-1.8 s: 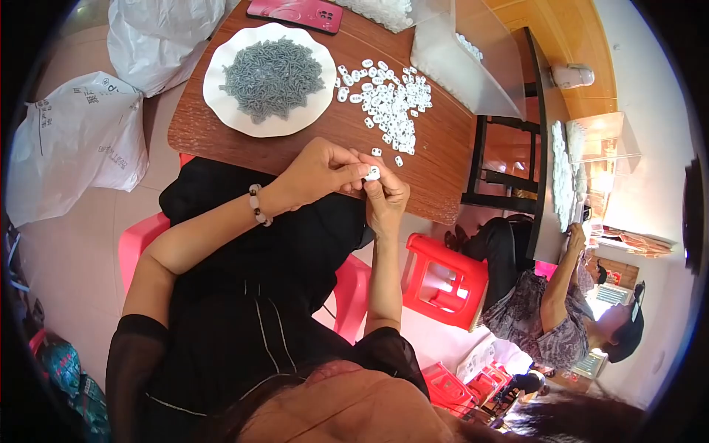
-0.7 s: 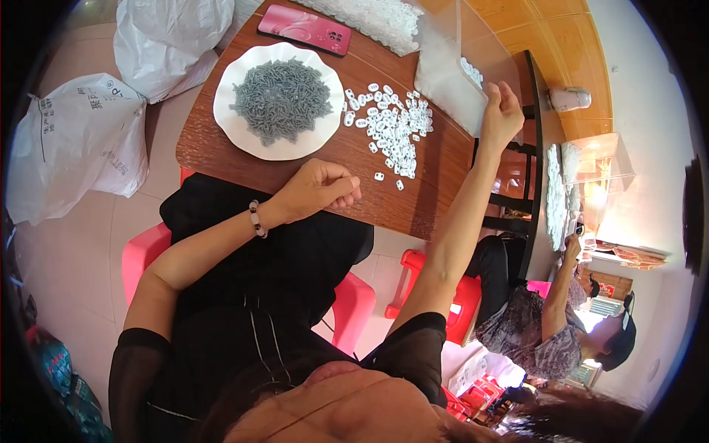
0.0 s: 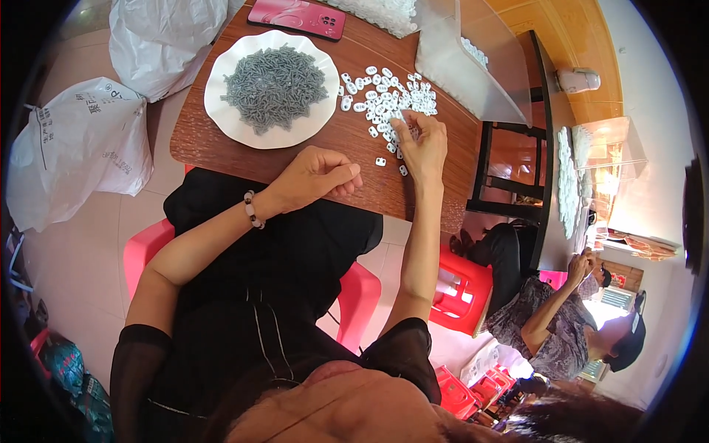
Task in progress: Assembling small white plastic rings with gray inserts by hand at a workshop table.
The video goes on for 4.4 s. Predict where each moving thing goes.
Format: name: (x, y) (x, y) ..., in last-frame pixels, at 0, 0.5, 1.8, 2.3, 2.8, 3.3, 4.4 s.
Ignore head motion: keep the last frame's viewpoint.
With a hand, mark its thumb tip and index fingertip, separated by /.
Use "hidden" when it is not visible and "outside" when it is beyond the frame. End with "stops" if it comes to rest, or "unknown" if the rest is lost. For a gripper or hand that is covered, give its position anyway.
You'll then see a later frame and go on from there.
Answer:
white plastic ring piece: hidden (393, 124) hidden hidden hidden (351, 147) (332, 149)
left hand: (357, 169)/(357, 186) (356, 162)/(364, 170) (353, 169)/(353, 182) (287, 104)/(288, 89) (314, 116)/(320, 106) (333, 126)/(340, 134) (325, 153)/(329, 143)
right hand: (400, 123)/(408, 116) (393, 133)/(402, 126) (364, 163)/(363, 158) (375, 149)/(376, 141) (379, 132)/(380, 128) (365, 157)/(371, 155) (339, 164)/(350, 158)

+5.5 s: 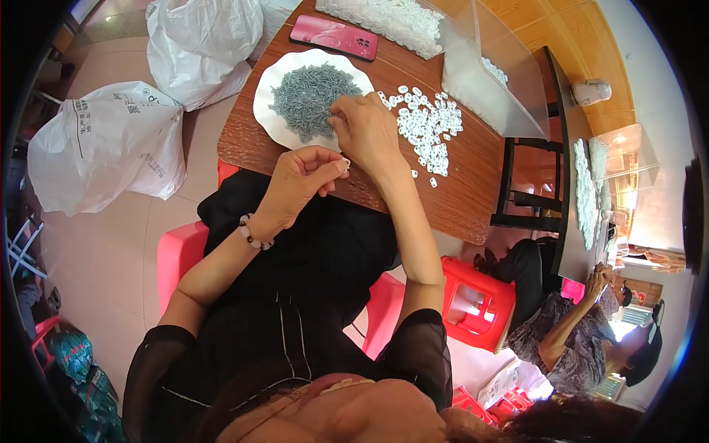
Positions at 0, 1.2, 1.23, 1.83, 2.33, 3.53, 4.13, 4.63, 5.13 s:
white plastic ring piece: (346, 163) hidden hidden (397, 153) (417, 168) hidden hidden hidden hidden
left hand: (342, 164)/(345, 164) (342, 141)/(342, 127) (345, 142)/(345, 128) (381, 134)/(379, 129) (328, 104)/(325, 99) (372, 142)/(370, 138) (376, 154)/(380, 150) (365, 143)/(368, 142) (352, 134)/(354, 133)
right hand: (336, 118)/(338, 110) (353, 144)/(348, 127) (355, 146)/(350, 127) (400, 160)/(402, 155) (416, 173)/(419, 172) (376, 156)/(372, 147) (384, 159)/(377, 156) (379, 159)/(370, 156) (372, 155)/(368, 153)

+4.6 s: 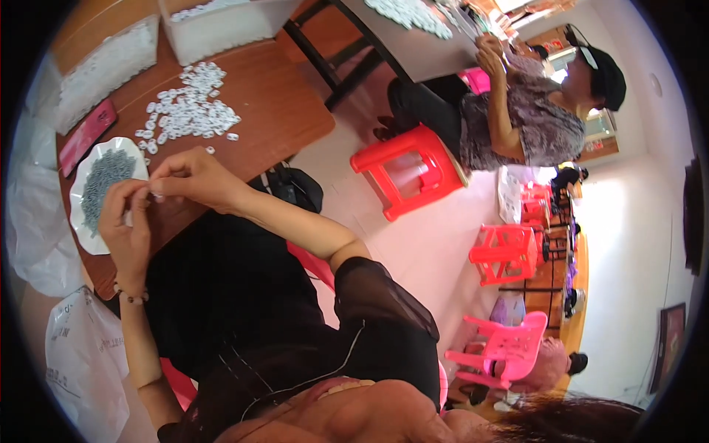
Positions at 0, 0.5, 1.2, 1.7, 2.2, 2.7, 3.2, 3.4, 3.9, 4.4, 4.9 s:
left hand: (140, 190)/(141, 186) (136, 190)/(139, 186) (143, 188)/(146, 186) (155, 187)/(159, 187) (159, 185)/(164, 185) (157, 184)/(164, 185) (158, 184)/(164, 186) (157, 184)/(164, 186) (160, 186)/(164, 187) (163, 188)/(167, 191) (151, 180)/(165, 184)
right hand: (156, 187)/(154, 190) (156, 188)/(158, 187) (166, 183)/(173, 186) (169, 177)/(176, 179) (169, 178)/(176, 181) (170, 178)/(176, 179) (173, 176)/(179, 179) (172, 176)/(179, 180) (171, 179)/(178, 182) (168, 182)/(174, 188) (171, 168)/(176, 174)

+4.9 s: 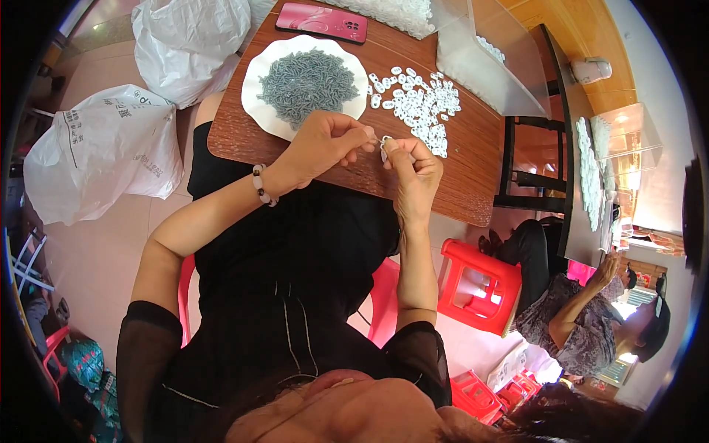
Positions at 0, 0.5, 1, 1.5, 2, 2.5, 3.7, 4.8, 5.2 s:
white plastic ring piece: (385, 142) (383, 142) (388, 141) (423, 142) (423, 141) (422, 141) (411, 143) (405, 144) (404, 144)
white oval plastic shell: (384, 156) (384, 156) (384, 156) (384, 156) (377, 151) (385, 149) (385, 132) (389, 133) (390, 135)
left hand: (372, 131)/(372, 143) (373, 138)/(372, 148) (372, 136)/(373, 149) (381, 165)/(382, 147) (376, 160)/(381, 147) (382, 158)/(388, 147) (377, 129)/(382, 134) (378, 130)/(387, 136) (379, 131)/(388, 136)
right hand: (392, 141)/(388, 148) (389, 142)/(385, 149) (395, 143)/(389, 149) (434, 140)/(428, 144) (429, 140)/(425, 143) (430, 142)/(423, 143) (417, 145)/(411, 147) (408, 147)/(407, 154) (407, 147)/(406, 153)

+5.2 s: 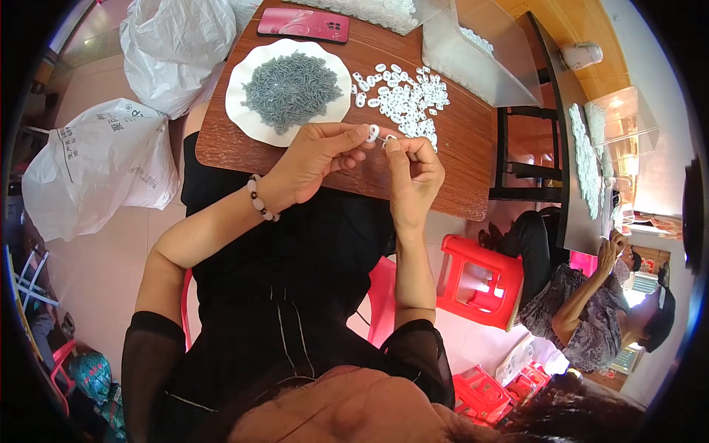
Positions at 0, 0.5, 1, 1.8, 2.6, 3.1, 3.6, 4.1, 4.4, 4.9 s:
white plastic ring piece: (389, 141) (382, 140) (382, 160) (385, 158) (386, 162) (386, 155) (384, 150) (457, 94) hidden hidden
white oval plastic shell: (373, 133) (376, 138) (378, 154) (382, 152) (386, 159) (386, 154) (383, 148) (457, 94) hidden hidden
left hand: (363, 129)/(373, 135) (370, 138)/(374, 141) (372, 149)/(370, 160) (376, 151)/(376, 162) (380, 157)/(372, 170) (377, 154)/(373, 166) (375, 145)/(375, 158) (364, 122)/(373, 134) (359, 113)/(369, 128) (351, 121)/(359, 133)
right hand: (392, 144)/(392, 150) (386, 146)/(388, 150) (381, 159)/(372, 137) (381, 166)/(370, 137) (377, 174)/(371, 144) (375, 163)/(369, 142) (383, 164)/(372, 130) (457, 95)/(452, 82) (531, 52)/(528, 49) (511, 49)/(506, 48)

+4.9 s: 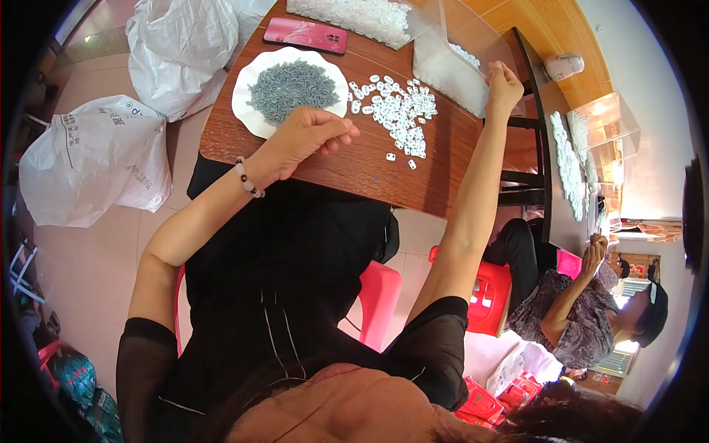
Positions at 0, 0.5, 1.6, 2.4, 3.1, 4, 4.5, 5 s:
white plastic ring piece: (390, 156) (390, 156) hidden (401, 143) (400, 159) hidden hidden hidden
left hand: (350, 123)/(356, 135) (317, 115)/(325, 119) (306, 90)/(302, 89) (313, 76)/(303, 78) (330, 85)/(320, 82) (318, 85)/(310, 82) (317, 96)/(309, 95) (331, 94)/(320, 89)
right hand: (497, 63)/(493, 62) (422, 122)/(416, 122) (394, 147)/(397, 144) (403, 143)/(401, 136) (408, 152)/(406, 145) (375, 80)/(368, 83) (390, 106)/(388, 100) (394, 122)/(391, 114)

